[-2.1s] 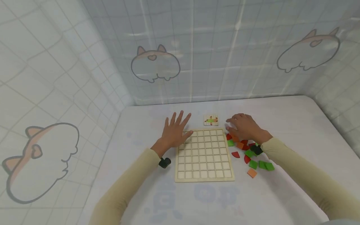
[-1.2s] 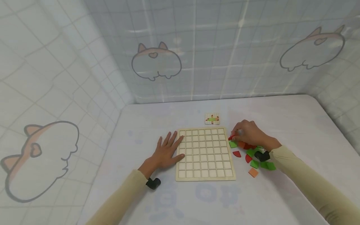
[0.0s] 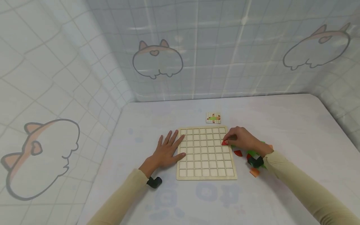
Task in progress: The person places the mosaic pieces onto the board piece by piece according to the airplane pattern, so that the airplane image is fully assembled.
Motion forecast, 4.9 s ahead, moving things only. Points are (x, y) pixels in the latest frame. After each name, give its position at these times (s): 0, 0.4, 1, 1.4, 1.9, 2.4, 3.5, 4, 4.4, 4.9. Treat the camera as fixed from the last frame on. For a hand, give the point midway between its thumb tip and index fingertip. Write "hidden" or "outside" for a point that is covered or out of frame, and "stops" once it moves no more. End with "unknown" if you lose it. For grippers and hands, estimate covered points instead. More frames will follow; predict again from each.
orange square tile: hidden hidden hidden hidden hidden hidden (236, 133) (234, 132) (227, 146) (226, 149)
right hand: (221, 143) (222, 141) (221, 143) (222, 145) (221, 145) (221, 141) (231, 136) (230, 136) (225, 150) (223, 153)

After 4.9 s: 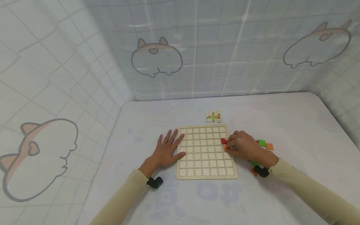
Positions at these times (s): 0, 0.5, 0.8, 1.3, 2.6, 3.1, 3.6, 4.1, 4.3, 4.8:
red quarter-circle tile: hidden hidden hidden (238, 152) (227, 155) stops
orange square tile: hidden hidden hidden (240, 135) (240, 135) (240, 135) (240, 135) (240, 135) (239, 135) (229, 139)
right hand: (223, 152) (222, 148) (222, 147) (232, 151) (223, 156) (223, 158) (232, 149) (237, 140) (238, 138) (227, 141)

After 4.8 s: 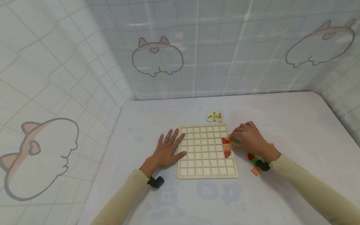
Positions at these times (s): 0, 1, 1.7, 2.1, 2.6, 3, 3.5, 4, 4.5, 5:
orange square tile: (230, 139) (219, 148) stops
orange square tile: hidden hidden hidden (248, 140) (250, 138) (242, 143) (222, 155) stops
right hand: (227, 141) (215, 150) (233, 147) (245, 143) (246, 142) (238, 146) (218, 158) (217, 160) (228, 151) (234, 146)

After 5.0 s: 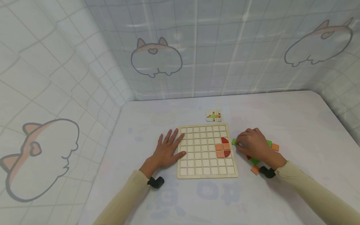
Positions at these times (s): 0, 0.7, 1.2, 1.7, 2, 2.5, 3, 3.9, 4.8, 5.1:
green square tile: (235, 142) (217, 144) (211, 148) stops
green square tile: (252, 150) (252, 150) (252, 150) (252, 150) (252, 150) (253, 151) (253, 152) (251, 154) (216, 150) (212, 154)
right hand: (233, 146) (216, 147) (209, 151) (210, 151) (209, 151) (226, 154) (244, 157) (250, 157) (212, 152) (208, 156)

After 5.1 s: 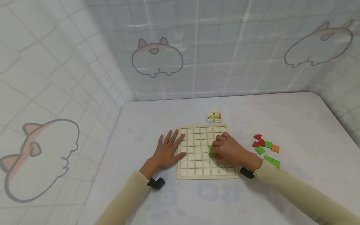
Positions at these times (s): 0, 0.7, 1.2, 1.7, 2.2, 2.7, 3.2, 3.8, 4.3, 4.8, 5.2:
red quarter-circle tile: (247, 159) (247, 159) (247, 159) (247, 159) (245, 157) (242, 155) (219, 141) (205, 135) stops
right hand: (209, 158) (208, 156) (215, 157) (237, 154) (243, 160) (239, 159) (216, 141) (200, 136) (200, 137) (214, 135) (235, 138)

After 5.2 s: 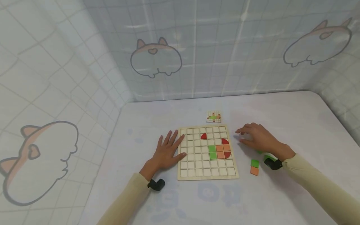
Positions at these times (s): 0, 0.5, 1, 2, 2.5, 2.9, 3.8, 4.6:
orange square tile: (254, 171) (254, 171) (254, 170) (239, 152) (215, 146) (204, 143) stops
right hand: (235, 138) (252, 153) (251, 179) (237, 156) (212, 150) (202, 146) (203, 146) (223, 152)

